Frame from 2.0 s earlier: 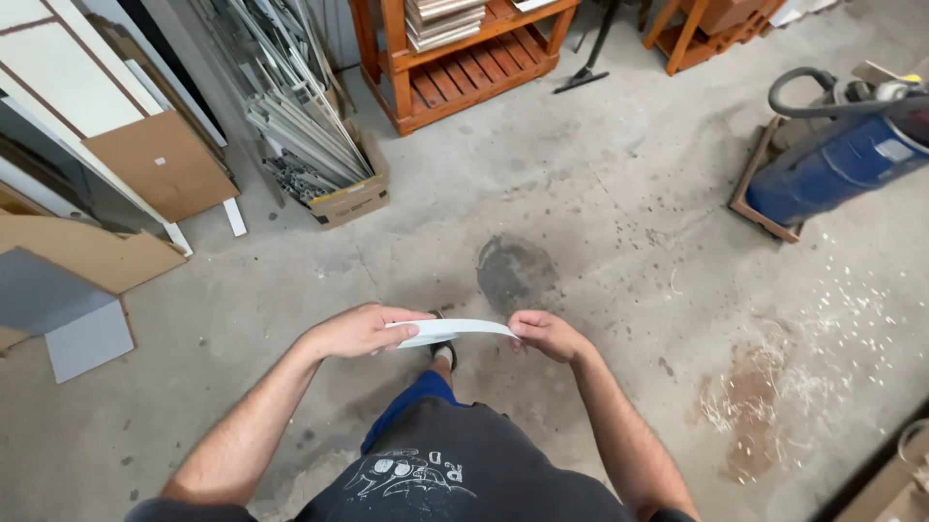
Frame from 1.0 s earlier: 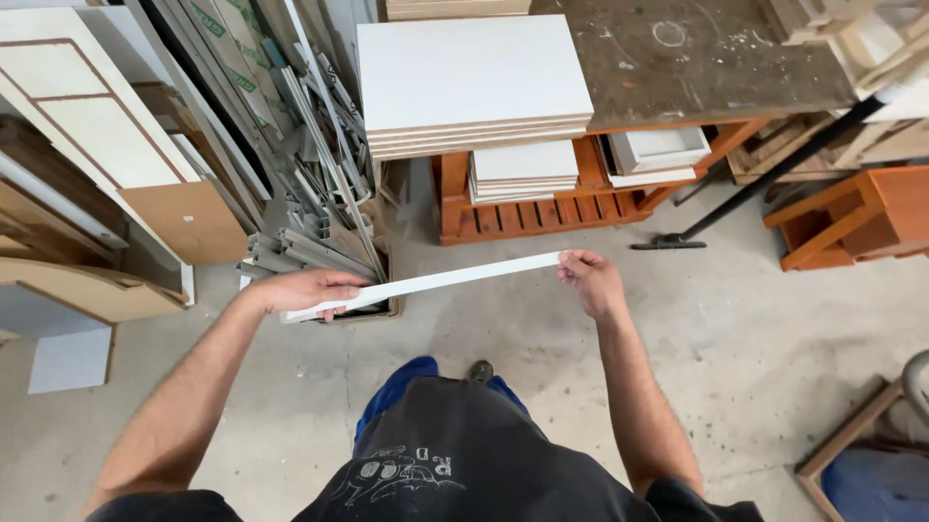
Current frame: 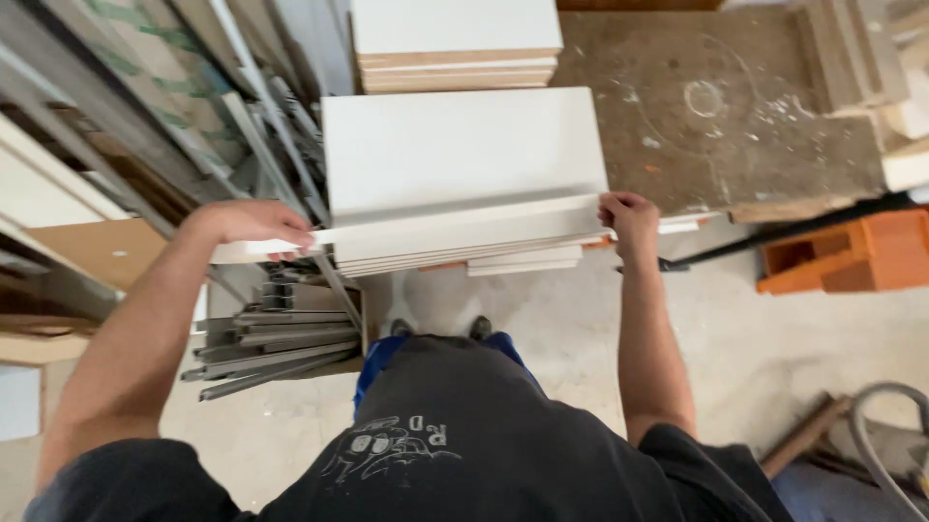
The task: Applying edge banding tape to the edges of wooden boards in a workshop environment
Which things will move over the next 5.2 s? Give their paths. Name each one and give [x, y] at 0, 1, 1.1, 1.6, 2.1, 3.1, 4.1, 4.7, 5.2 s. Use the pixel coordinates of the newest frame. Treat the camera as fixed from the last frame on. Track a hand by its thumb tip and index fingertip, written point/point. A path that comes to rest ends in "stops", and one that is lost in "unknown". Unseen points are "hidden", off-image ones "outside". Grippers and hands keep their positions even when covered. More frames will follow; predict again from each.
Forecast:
roll of white edge banding tape: [264, 251] [288, 229] [288, 229] [240, 217] [244, 242] [423, 249] [296, 275] [282, 254] [286, 251]
curled strip of white edge banding: hidden hidden hidden hidden [497, 153] [527, 144] stops
left hand: [317, 245]/[310, 252] [331, 224]/[319, 229] [330, 223]/[320, 228] [303, 213]/[292, 226] [271, 218]/[271, 238] [437, 202]/[449, 183] [350, 251]/[337, 260] [323, 249]/[320, 256] [326, 248]/[316, 248]
right hand: [605, 199]/[605, 200] [608, 199]/[607, 202] [609, 198]/[608, 202] [641, 227]/[650, 234] [640, 94]/[642, 97] [446, 215]/[449, 208] [617, 177]/[622, 184] [615, 211]/[615, 223] [614, 214]/[614, 219]

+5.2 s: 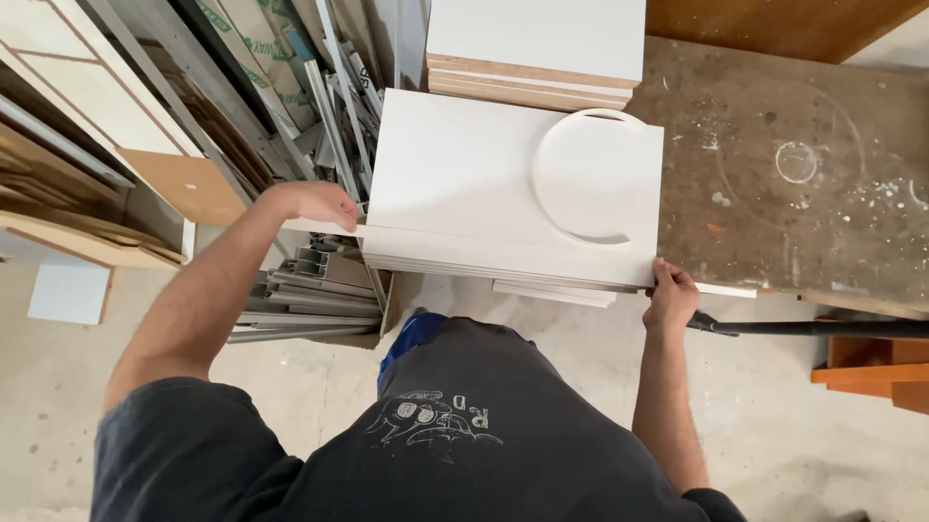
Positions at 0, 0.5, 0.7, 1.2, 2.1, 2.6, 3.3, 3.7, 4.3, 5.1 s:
roll of white edge banding tape: [319, 226] [273, 208] [254, 182] [239, 169] [330, 214] [353, 236] [421, 235] [450, 236] [479, 195] [295, 235]
curled strip of white edge banding: [576, 175] [576, 175] [576, 175] [576, 175] [576, 175] [580, 180] [735, 161] stops
curled strip of white edge banding: hidden hidden hidden hidden [619, 173] [608, 177] [741, 171] stops
left hand: [357, 231]/[349, 228] [341, 211]/[322, 215] [337, 198]/[315, 203] [324, 177]/[311, 172] [349, 212]/[348, 217] [374, 223]/[373, 225] [445, 204]/[448, 208] [480, 199]/[488, 202] [470, 259]/[480, 219] [343, 239]/[351, 234]
right hand: [658, 262]/[657, 267] [677, 308]/[679, 314] [577, 426]/[583, 416] [512, 476]/[516, 458] [667, 219]/[667, 219] [529, 212]/[562, 175] [663, 189]/[671, 176] [482, 218]/[490, 203] [560, 159]/[561, 167] [658, 242]/[658, 256]

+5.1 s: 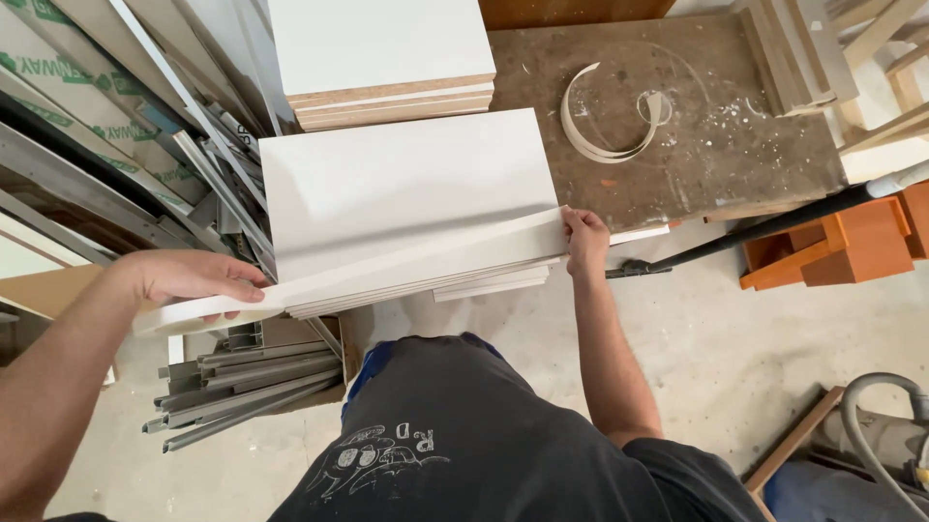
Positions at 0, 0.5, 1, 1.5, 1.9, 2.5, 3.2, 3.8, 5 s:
roll of white edge banding tape: [206, 312] [216, 299] [225, 291] [234, 284] [191, 278] [187, 272] [342, 258] [403, 232] [414, 241]
curled strip of white edge banding: hidden hidden hidden hidden hidden [545, 166] [620, 100] stops
left hand: [258, 299]/[269, 292] [264, 288]/[267, 279] [264, 281]/[266, 268] [279, 271]/[272, 262] [274, 264]/[247, 265] [207, 240]/[211, 226] [339, 213]/[340, 202] [395, 270]/[385, 208] [387, 263]/[395, 218]
right hand: [565, 210]/[568, 222] [565, 215]/[564, 225] [568, 213]/[569, 220] [568, 213]/[569, 222] [594, 214]/[595, 228] [757, 170]/[749, 177] [497, 197]/[501, 179] [421, 243]/[418, 224] [430, 249]/[434, 225]

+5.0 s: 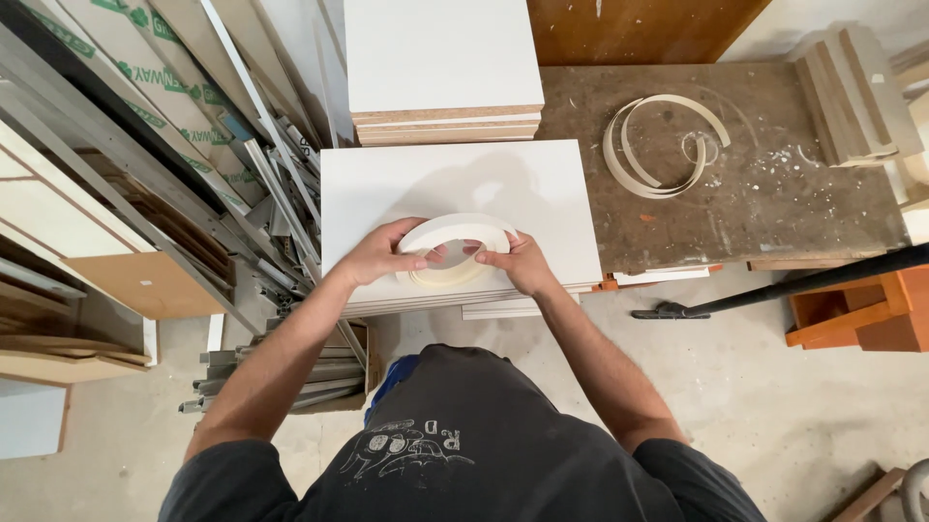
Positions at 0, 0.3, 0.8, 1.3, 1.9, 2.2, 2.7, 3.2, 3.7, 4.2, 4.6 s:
roll of white edge banding tape: [454, 249] [441, 239] [410, 166] [409, 51] [423, 51] stops
left hand: [429, 266]/[439, 225] [424, 253]/[429, 236] [409, 201]/[433, 162] [427, 112]/[443, 55] outside [519, 38]/[526, 33] [335, 222]/[315, 223] [321, 272]/[317, 268] [200, 133]/[76, 28] [330, 121]/[301, 132] [304, 124]/[299, 118]
right hand: [470, 258]/[476, 236] [507, 235]/[496, 220] [537, 179]/[544, 178] [533, 153]/[540, 169] [539, 195]/[547, 194] [756, 284]/[766, 284] [670, 251]/[674, 258] [596, 246]/[593, 242] [511, 287]/[504, 281] [504, 260]/[507, 254] [503, 255]/[506, 254]

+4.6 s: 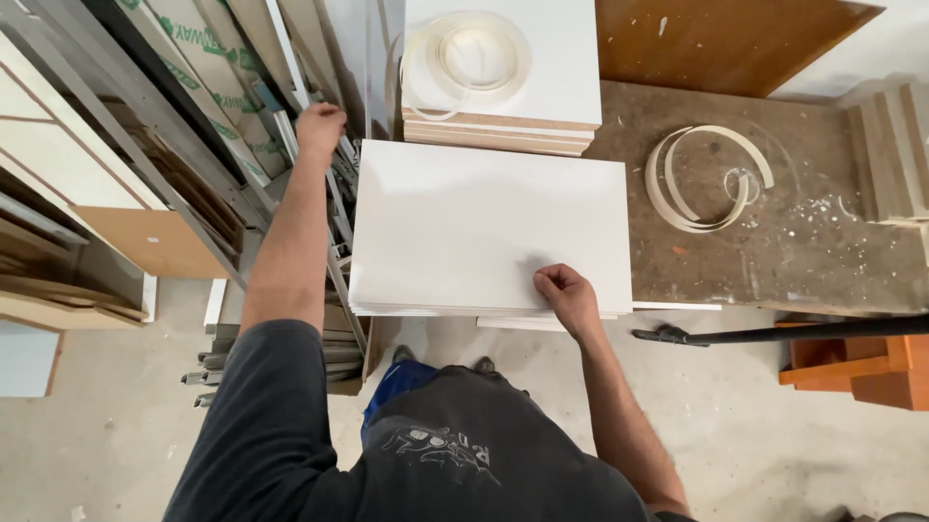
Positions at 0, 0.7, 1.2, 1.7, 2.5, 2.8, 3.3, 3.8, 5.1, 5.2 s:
left hand: [343, 114]/[338, 106] [354, 14]/outside [432, 160]/[457, 145] [450, 282]/[473, 241] [304, 257]/[318, 236] [497, 326]/[496, 289] [483, 346]/[487, 339] [407, 328]/[394, 345] [348, 272]/[335, 279] [347, 272]/[333, 279]
right hand: [535, 280]/[537, 277] [542, 268]/[540, 277] [429, 228]/[425, 214] [526, 221]/[444, 223] [645, 272]/[626, 260] [536, 304]/[514, 289] [534, 319]/[504, 296] [548, 304]/[550, 297] [632, 284]/[631, 285] [632, 284]/[631, 285]

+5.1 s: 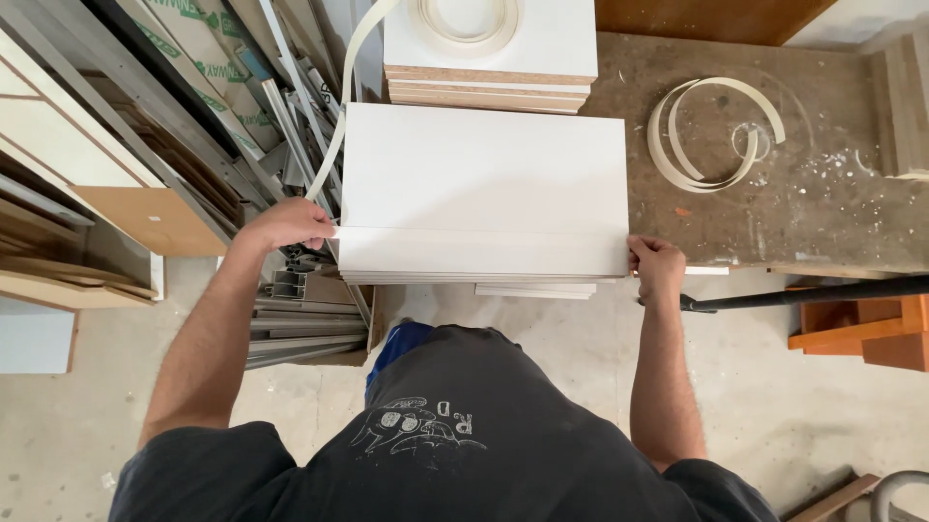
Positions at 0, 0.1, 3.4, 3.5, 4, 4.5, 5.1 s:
right hand: [633, 240]/[631, 242] [633, 240]/[631, 241] outside outside [424, 106]/[440, 92] [431, 195]/[418, 180] [573, 243]/[576, 237]

